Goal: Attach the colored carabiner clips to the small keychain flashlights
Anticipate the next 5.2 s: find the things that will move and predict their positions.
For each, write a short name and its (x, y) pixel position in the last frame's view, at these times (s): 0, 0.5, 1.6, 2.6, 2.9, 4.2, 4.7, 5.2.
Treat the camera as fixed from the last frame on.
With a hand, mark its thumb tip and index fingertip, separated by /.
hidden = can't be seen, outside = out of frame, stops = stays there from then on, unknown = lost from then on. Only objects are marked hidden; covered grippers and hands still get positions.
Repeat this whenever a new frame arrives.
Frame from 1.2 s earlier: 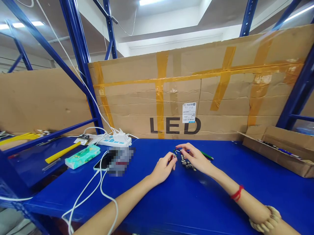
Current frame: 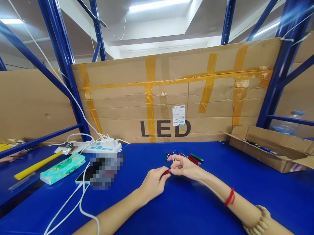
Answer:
red keychain flashlight body: (165, 173) (166, 171) (167, 171) (166, 168) (167, 170) (161, 163) (152, 159) (152, 160)
left hand: (169, 173)/(170, 177) (170, 171)/(171, 174) (171, 171)/(174, 175) (169, 169)/(172, 169) (169, 171)/(171, 173) (165, 162)/(165, 166) (156, 156)/(154, 163) (154, 150)/(155, 159)
right hand: (169, 172)/(168, 161) (170, 168)/(167, 158) (171, 169)/(172, 170) (169, 168)/(172, 170) (169, 171)/(173, 172) (176, 151)/(176, 157) (171, 159)/(172, 157) (175, 160)/(174, 155)

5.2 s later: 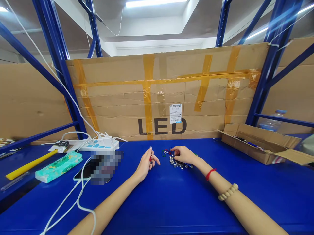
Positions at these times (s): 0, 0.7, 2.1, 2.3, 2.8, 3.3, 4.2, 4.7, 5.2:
red keychain flashlight body: (151, 156) (158, 164) (151, 162) (151, 162) (148, 160) (146, 159) (150, 158) (154, 166) (153, 163)
red end cap with clip: hidden (176, 147) (163, 163) (162, 164) (158, 162) (155, 159) (160, 155) (158, 154) (158, 154)
left hand: (153, 146)/(154, 155) (162, 152)/(160, 158) (160, 152)/(155, 158) (161, 153)/(153, 157) (157, 157)/(154, 156) (155, 154)/(152, 155) (155, 153)/(154, 159) (159, 155)/(158, 163) (158, 152)/(157, 160)
right hand: (173, 156)/(172, 152) (173, 147)/(173, 146) (159, 159)/(161, 161) (159, 160)/(161, 163) (158, 161)/(158, 160) (158, 160)/(154, 154) (163, 153)/(161, 157) (162, 154)/(158, 152) (161, 154)/(158, 152)

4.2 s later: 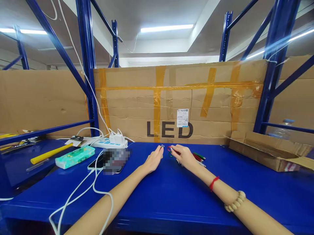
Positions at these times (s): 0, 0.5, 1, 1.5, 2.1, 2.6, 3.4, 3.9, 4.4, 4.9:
red keychain flashlight body: (162, 148) (166, 152) (166, 150) (165, 154) (209, 150) (210, 151) stops
red end cap with clip: (170, 148) (169, 145) (169, 145) (167, 155) (214, 148) (215, 151) (216, 157) stops
blue keychain flashlight body: hidden hidden hidden hidden (195, 161) (195, 161) (189, 156) (167, 157) (166, 159) (164, 156)
left hand: (164, 148)/(163, 154) (169, 148)/(167, 157) (168, 146)/(166, 155) (171, 154)/(167, 155) (163, 150)/(161, 152) (161, 150)/(162, 151) (164, 154)/(165, 154) (170, 159)/(171, 160) (169, 159)/(170, 161) (163, 156)/(170, 158)
right hand: (171, 149)/(170, 153) (171, 147)/(167, 147) (171, 148)/(167, 147) (166, 156)/(163, 149) (209, 149)/(211, 149) (201, 142)/(202, 142) (187, 156)/(190, 157) (171, 157)/(170, 155) (171, 160)/(170, 157) (175, 164)/(172, 161)

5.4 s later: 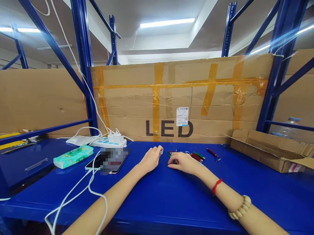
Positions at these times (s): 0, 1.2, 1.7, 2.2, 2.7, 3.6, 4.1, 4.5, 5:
blue keychain flashlight body: (160, 153) (164, 157) (164, 159) (163, 159) (163, 161) (162, 156) (162, 159) stops
left hand: (160, 152)/(163, 153) (165, 159)/(164, 165) (165, 161)/(163, 166) (165, 161)/(162, 167) (168, 161)/(161, 168) (167, 157)/(158, 165) (167, 160)/(160, 166) stops
right hand: (169, 165)/(168, 166) (165, 156)/(164, 158) (164, 159)/(164, 162) (165, 157)/(166, 159) (169, 148)/(177, 161) (172, 151)/(176, 157) (172, 160)/(173, 159) stops

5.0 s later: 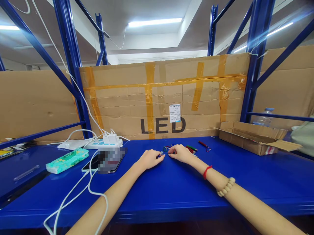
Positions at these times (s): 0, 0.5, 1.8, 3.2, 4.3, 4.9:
right hand: (169, 154)/(169, 154) (168, 154)/(169, 154) (167, 155)/(168, 154) (166, 157)/(165, 156) (165, 157)/(167, 156) (164, 149)/(163, 150)

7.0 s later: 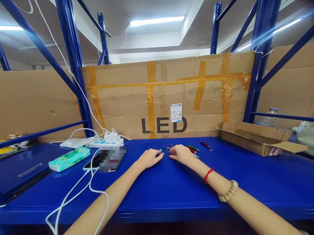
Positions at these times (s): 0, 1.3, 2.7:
right hand: (168, 154)/(170, 154) (166, 152)/(163, 151) (161, 150)/(160, 147)

